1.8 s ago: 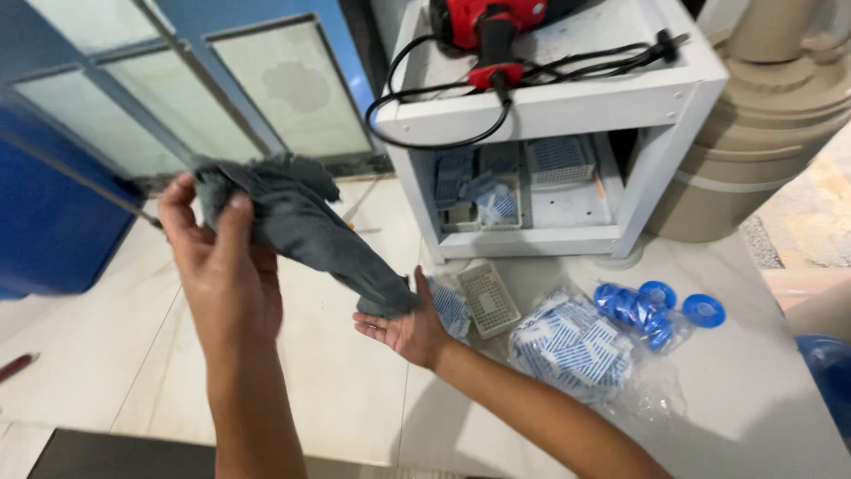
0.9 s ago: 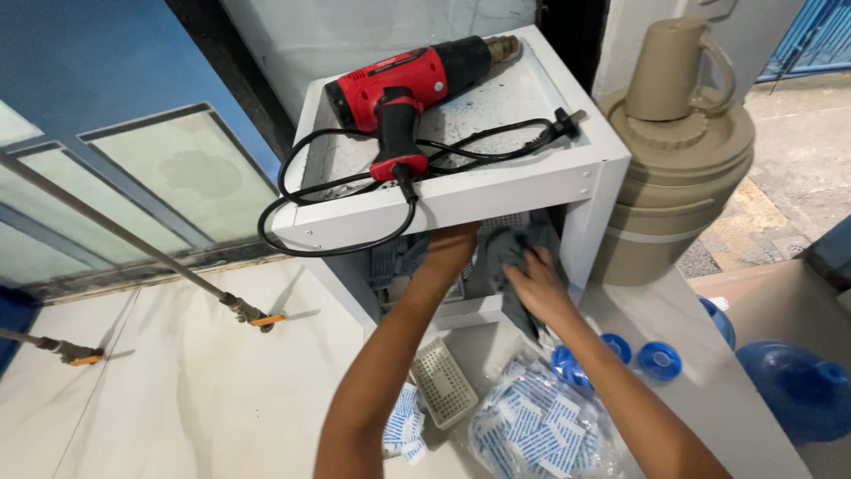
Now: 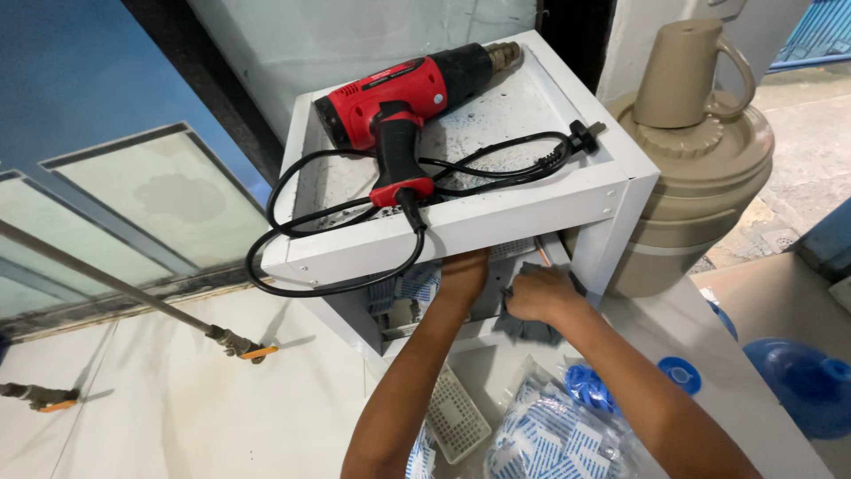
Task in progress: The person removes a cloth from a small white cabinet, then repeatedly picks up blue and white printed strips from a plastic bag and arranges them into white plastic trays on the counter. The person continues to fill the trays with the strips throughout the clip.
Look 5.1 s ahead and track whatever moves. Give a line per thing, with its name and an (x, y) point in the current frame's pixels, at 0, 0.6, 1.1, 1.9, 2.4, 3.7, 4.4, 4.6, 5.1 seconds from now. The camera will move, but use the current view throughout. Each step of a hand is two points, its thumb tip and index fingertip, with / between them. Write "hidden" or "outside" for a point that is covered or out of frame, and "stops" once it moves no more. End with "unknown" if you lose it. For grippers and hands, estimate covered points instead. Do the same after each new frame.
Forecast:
dark grey cloth: (529, 319) (531, 333) (547, 338) (505, 282) (469, 296) (491, 290) stops
small white tray of short strips: (428, 290) (430, 284) (452, 306) (370, 372) (315, 466) stops
long white perforated tray: (388, 303) (388, 303) (388, 303) (388, 303) (388, 303) hidden hidden hidden (418, 295)
left hand: (480, 247)/(485, 231) (485, 235)/(478, 224) (470, 252)/(455, 246) (393, 434)/(391, 426) outside (429, 234)/(418, 227) (426, 222)/(413, 214) stops
right hand: (517, 302)/(526, 300) (515, 307)/(510, 290) (556, 317)/(552, 303) (516, 261)/(521, 246) (471, 307)/(465, 309) (481, 295)/(487, 282) stops

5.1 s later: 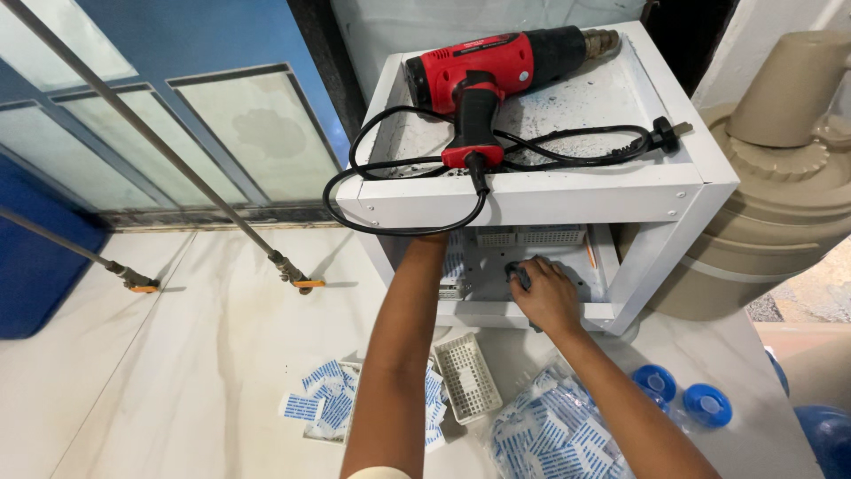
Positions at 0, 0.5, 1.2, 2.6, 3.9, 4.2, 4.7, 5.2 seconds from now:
dark grey cloth: (525, 275) (525, 275) (550, 281) (551, 273) (453, 266) (430, 281) (299, 419) (188, 428)
long white perforated tray: (452, 263) (453, 266) (457, 272) (432, 283) (246, 388) (235, 405) (114, 470) outside
left hand: (470, 198)/(458, 187) (474, 199)/(461, 187) (475, 234)/(463, 220) (484, 249)/(452, 232) (230, 440)/(191, 374) (236, 446)/(185, 374) outside/(22, 462) outside
right hand: (516, 277)/(523, 267) (515, 276)/(524, 264) (480, 251)/(476, 248) (536, 264)/(542, 243) (438, 249)/(444, 247) (454, 289)/(452, 287) (295, 408)/(290, 389) (447, 458)/(444, 454)

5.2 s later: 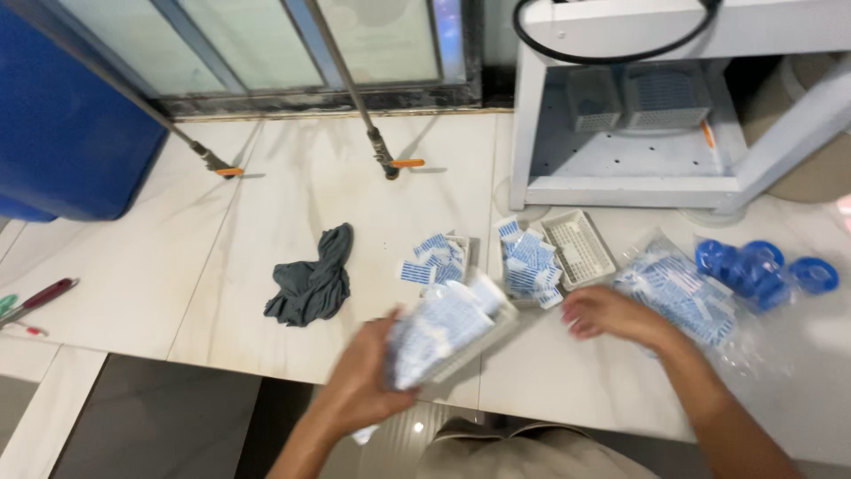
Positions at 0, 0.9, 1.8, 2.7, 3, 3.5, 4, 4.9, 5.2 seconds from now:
long white perforated tray: (443, 335) (541, 328) (535, 325) (526, 324) (537, 321) (540, 322) (539, 319) (537, 329) (523, 323)
loose blue and white printed strips: hidden hidden hidden (527, 323) (525, 320) (639, 263) (530, 318) (546, 330) hidden
left hand: (416, 394)/(395, 309) (528, 356)/(540, 314) (523, 354)/(526, 317) (499, 345)/(486, 309) (485, 333)/(473, 321) (482, 324)/(469, 310) (482, 319)/(472, 317) (483, 327)/(476, 324) (479, 328)/(471, 323)
right hand: (569, 309)/(559, 309) (564, 356)/(552, 307) (564, 348)/(557, 324) (559, 345)/(559, 318) (534, 333)/(526, 311) (648, 257)/(633, 236) (533, 344)/(514, 326) (585, 241)/(564, 244) (419, 318)/(387, 278)

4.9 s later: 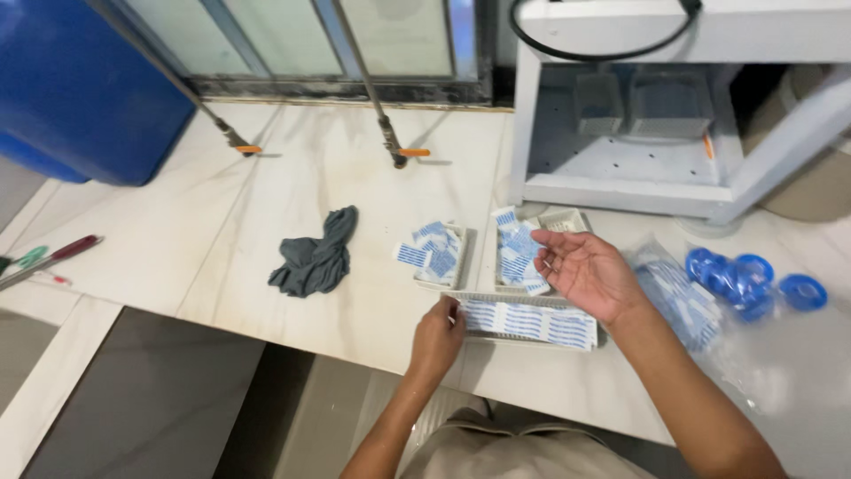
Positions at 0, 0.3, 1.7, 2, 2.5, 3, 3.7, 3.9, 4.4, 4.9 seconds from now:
loose blue and white printed strips: (524, 321) hidden (526, 312) (530, 317) (546, 244) (548, 241) (548, 241) hidden hidden hidden
banded bundle of printed strips: hidden hidden hidden hidden (522, 319) (513, 317) (515, 292) (533, 241) (553, 240) (566, 240)
stack of long printed strips: hidden hidden hidden hidden hidden hidden hidden (514, 318) (524, 321) (524, 299)
small blue band: hidden hidden hidden hidden hidden hidden hidden (535, 317) (544, 323) (550, 298)
left hand: (464, 312)/(457, 309) (460, 313)/(454, 308) (480, 321)/(492, 301) (472, 326)/(487, 300) (494, 245)/(487, 230) (446, 284)/(447, 268) (437, 306)/(432, 297) (462, 316)/(464, 297) (504, 319)/(516, 305) (502, 311)/(518, 282)
right hand: (565, 234)/(545, 236) (397, 290)/(372, 251) (572, 330)/(557, 297) (574, 337)/(571, 306) (587, 236)/(598, 216) (516, 334)/(497, 299) (516, 310)/(503, 273) (527, 264)/(515, 222) (554, 257)/(535, 221) (588, 268)/(570, 252)

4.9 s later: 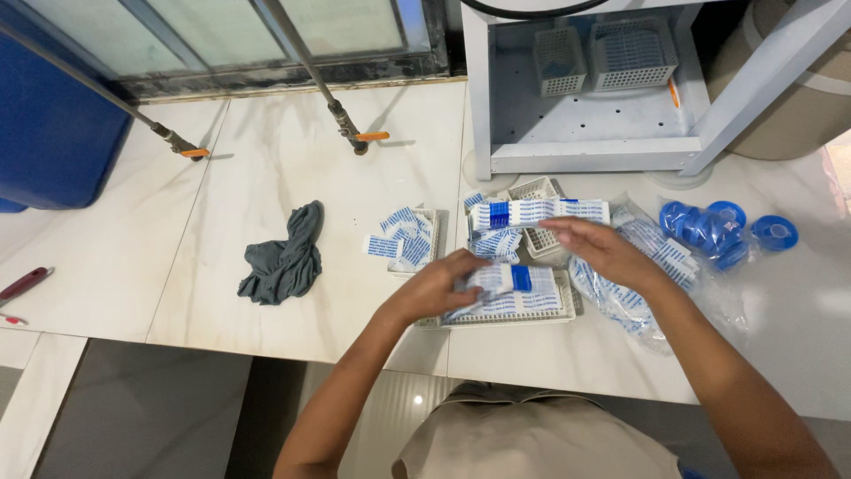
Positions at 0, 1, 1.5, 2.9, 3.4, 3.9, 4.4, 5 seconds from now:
stack of long printed strips: (497, 281) (461, 305) (414, 332) (433, 285) (507, 295) (496, 309) (493, 305) (481, 310)
small blue band: (521, 278) (512, 267) (467, 285) (322, 304) stops
left hand: (478, 295)/(491, 262) (480, 292)/(495, 292) (418, 324)/(436, 322) (402, 310)/(406, 291) (490, 313)/(493, 286) (465, 318)/(476, 296) (451, 319)/(465, 301) (431, 323)/(440, 308)
right hand: (558, 239)/(539, 224) (518, 293)/(492, 256) (482, 307)/(455, 277) (480, 245)/(457, 255) (541, 295)/(534, 274) (541, 305)/(530, 289) (538, 313)/(527, 297) (543, 312)/(537, 304)

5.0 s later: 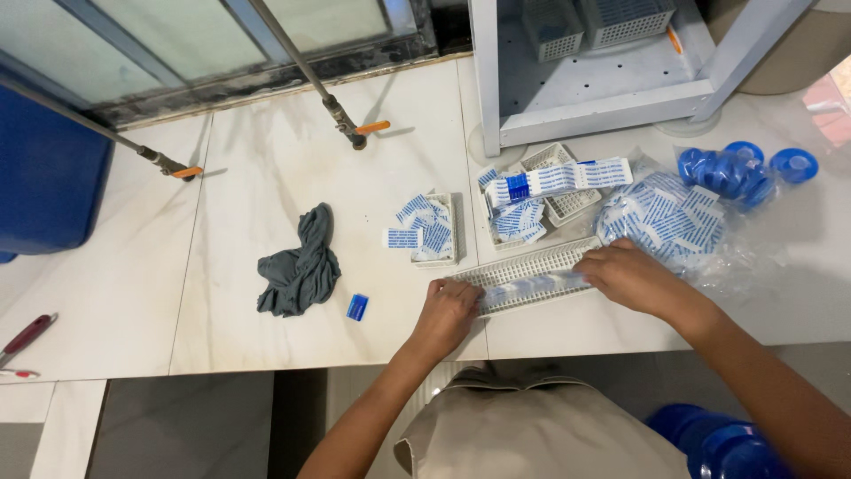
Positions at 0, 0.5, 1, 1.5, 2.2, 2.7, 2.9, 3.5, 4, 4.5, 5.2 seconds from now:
banded bundle of printed strips: (557, 180) (557, 180) (557, 180) (557, 180) (557, 180) (557, 180) (557, 180) (553, 181) (558, 188) (521, 260) (526, 278)
left hand: (475, 310)/(482, 293) (471, 306)/(480, 279) (467, 318)/(461, 287) (453, 310)/(464, 290) (475, 309)/(482, 298) (466, 309)/(477, 296) (465, 315)/(474, 294) (468, 260)/(477, 240) (543, 223)/(533, 187) (494, 294)/(487, 258) (482, 307)/(478, 272)
right hand: (587, 282)/(579, 274) (598, 272)/(574, 260) (603, 276)/(602, 248) (571, 276)/(553, 257) (562, 273)/(554, 271) (565, 273)/(546, 259) (571, 266)/(552, 252) (558, 193)/(548, 164) (558, 212)/(549, 175) (535, 272)/(511, 242) (546, 270)/(526, 257)

